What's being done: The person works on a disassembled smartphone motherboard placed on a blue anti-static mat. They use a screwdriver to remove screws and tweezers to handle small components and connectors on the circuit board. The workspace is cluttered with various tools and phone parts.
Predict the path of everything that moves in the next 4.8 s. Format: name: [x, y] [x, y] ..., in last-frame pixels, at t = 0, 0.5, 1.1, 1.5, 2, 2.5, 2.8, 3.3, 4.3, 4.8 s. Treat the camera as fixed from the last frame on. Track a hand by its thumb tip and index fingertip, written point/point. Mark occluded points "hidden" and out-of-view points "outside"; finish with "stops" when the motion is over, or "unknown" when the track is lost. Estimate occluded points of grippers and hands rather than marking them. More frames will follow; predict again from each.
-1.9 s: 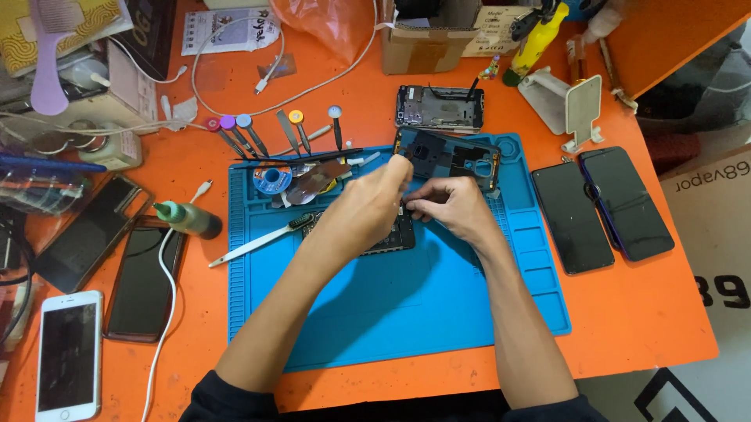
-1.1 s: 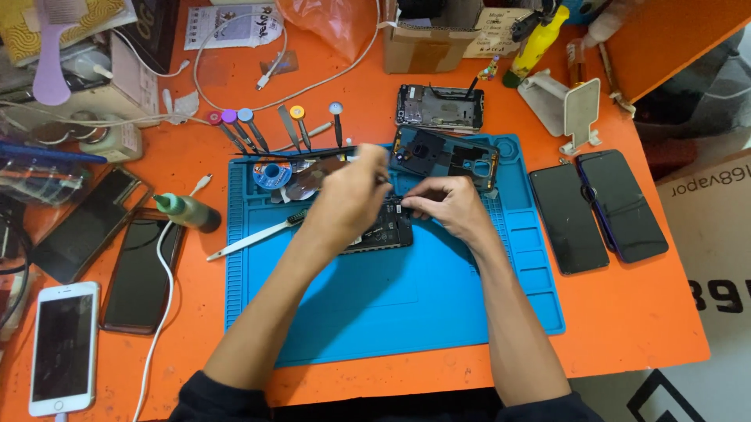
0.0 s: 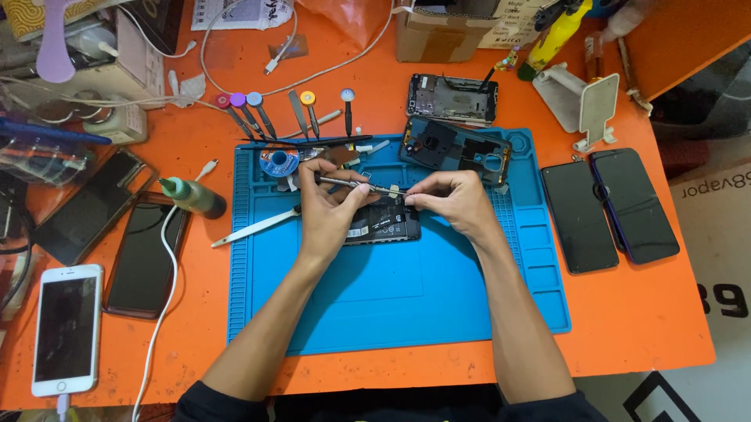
silver precision screwdriver: [358, 185] [357, 181] [360, 184] [360, 183] [360, 184] [374, 196] [380, 204] [387, 219] [400, 221] [401, 233]
left hand: [363, 188]/[335, 168] [355, 182]/[327, 166] [364, 187]/[336, 167] [364, 186]/[336, 168] [365, 188]/[340, 166] [382, 200]/[370, 174] [390, 210]/[384, 183] [397, 224]/[396, 201] [415, 230]/[420, 228] [409, 230]/[414, 238]

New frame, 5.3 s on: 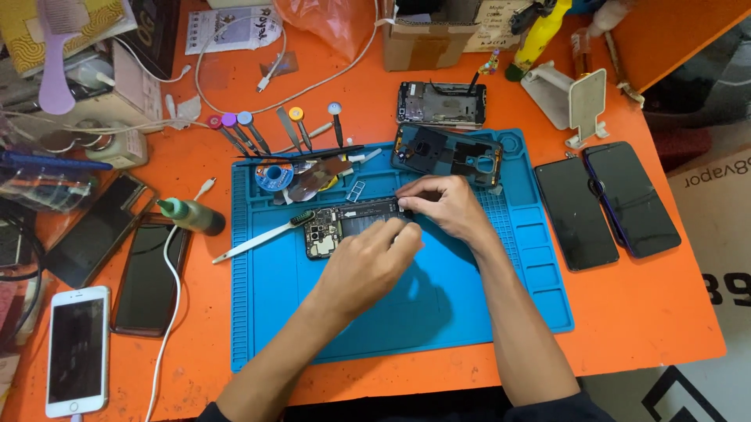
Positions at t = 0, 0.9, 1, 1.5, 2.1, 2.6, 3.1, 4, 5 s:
silver precision screwdriver: [394, 238] [399, 239] [390, 235] [390, 235] [384, 237] [381, 234] [387, 226] [361, 207] [358, 199]
left hand: [407, 239]/[414, 239] [409, 249]/[417, 245] [401, 240]/[405, 243] [407, 246]/[409, 244] [397, 243]/[401, 249] [390, 240]/[403, 241] [397, 241]/[401, 253] [368, 212]/[340, 183] [367, 202]/[331, 180]
right hand: [400, 202]/[399, 198] [412, 186]/[406, 185] [409, 190]/[404, 187] [407, 194]/[401, 188] [408, 193]/[402, 188] [406, 193]/[402, 187] [407, 194]/[400, 188] [406, 195]/[400, 191] [412, 208]/[409, 200]

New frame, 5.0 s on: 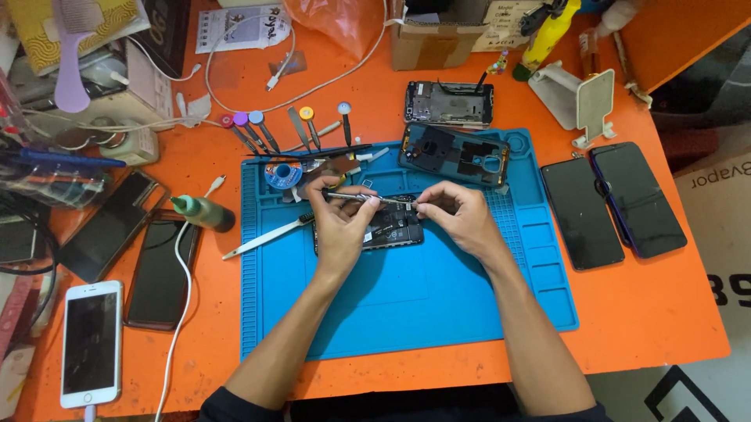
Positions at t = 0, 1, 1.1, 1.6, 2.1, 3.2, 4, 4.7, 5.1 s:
silver precision screwdriver: [366, 198] [369, 199] [366, 197] [382, 201] [409, 209] [413, 211] [397, 215] [392, 201] [389, 202]
left hand: [375, 202]/[340, 179] [379, 205]/[346, 183] [378, 202]/[343, 179] [392, 209]/[378, 181] [415, 219]/[423, 194] [412, 215]/[413, 211] [414, 218]/[416, 215] [411, 211]/[414, 206] [408, 212]/[412, 211]

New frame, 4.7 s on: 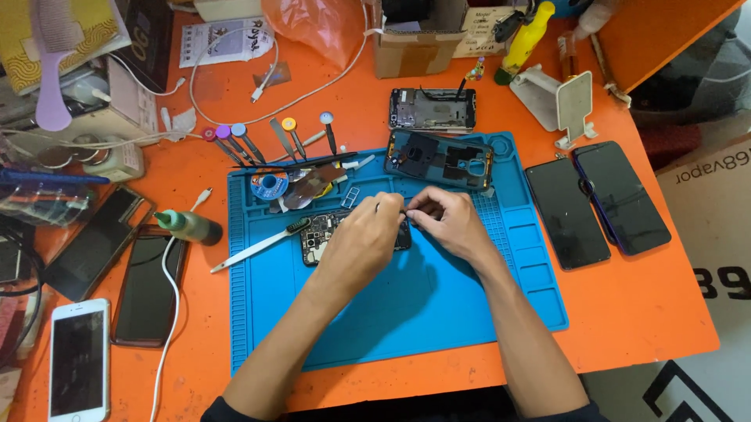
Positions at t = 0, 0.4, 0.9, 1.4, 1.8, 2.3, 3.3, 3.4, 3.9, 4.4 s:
silver precision screwdriver: [378, 207] [375, 208] [359, 206] [357, 201] [355, 200] [356, 201] [385, 234] [385, 234] [411, 226] [417, 223]
left hand: [397, 216]/[400, 212] [394, 218]/[398, 217] [367, 213]/[353, 200] [359, 201]/[333, 189] [360, 201]/[331, 188] [361, 203]/[334, 188] [400, 241]/[395, 225] [402, 241]/[396, 223] [404, 244]/[424, 233] [412, 236]/[415, 233]
right hand: [414, 214]/[407, 207] [414, 211]/[405, 206] [415, 198]/[405, 206] [411, 208]/[410, 205] [410, 212]/[407, 205] [410, 213]/[407, 206] [408, 221]/[401, 203] stops

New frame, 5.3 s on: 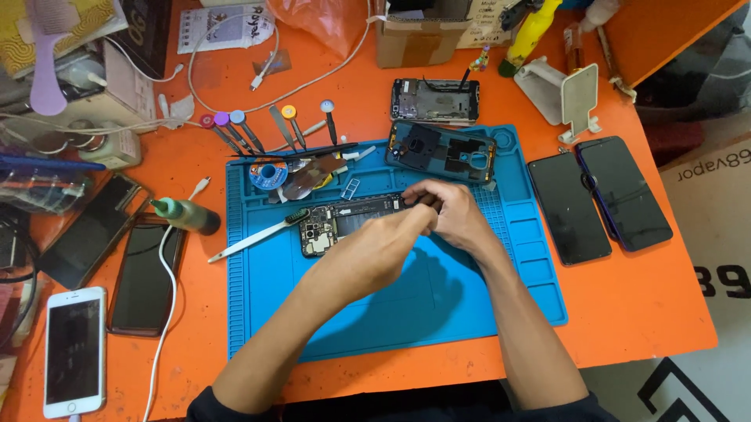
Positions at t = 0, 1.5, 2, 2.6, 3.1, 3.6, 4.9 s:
silver precision screwdriver: [427, 211] [416, 208] [414, 213] [416, 212] [384, 216] [373, 178] [353, 196]
left hand: [411, 240]/[422, 233] [409, 232]/[416, 230] [411, 237]/[422, 230] [405, 237]/[421, 231] [386, 229]/[393, 200] [371, 183]/[364, 160] [356, 201]/[327, 181]
right hand: [411, 216]/[404, 195] [414, 212]/[404, 196] [411, 212]/[402, 197] [411, 211]/[404, 197] [435, 184]/[433, 171] [436, 180]/[431, 176] [411, 205]/[406, 199]

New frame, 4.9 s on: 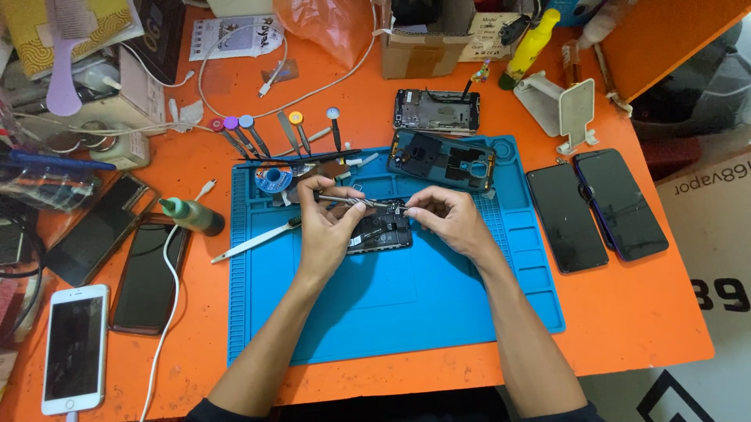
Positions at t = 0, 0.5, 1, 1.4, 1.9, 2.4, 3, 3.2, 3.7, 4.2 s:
right hand: [412, 211]/[407, 205] [412, 213]/[406, 205] [416, 203]/[418, 197] [412, 213]/[415, 210] [413, 212]/[420, 210] [413, 212]/[420, 210] [413, 211]/[422, 209] [414, 211]/[422, 209] [415, 212]/[422, 209] [418, 205]/[422, 202]

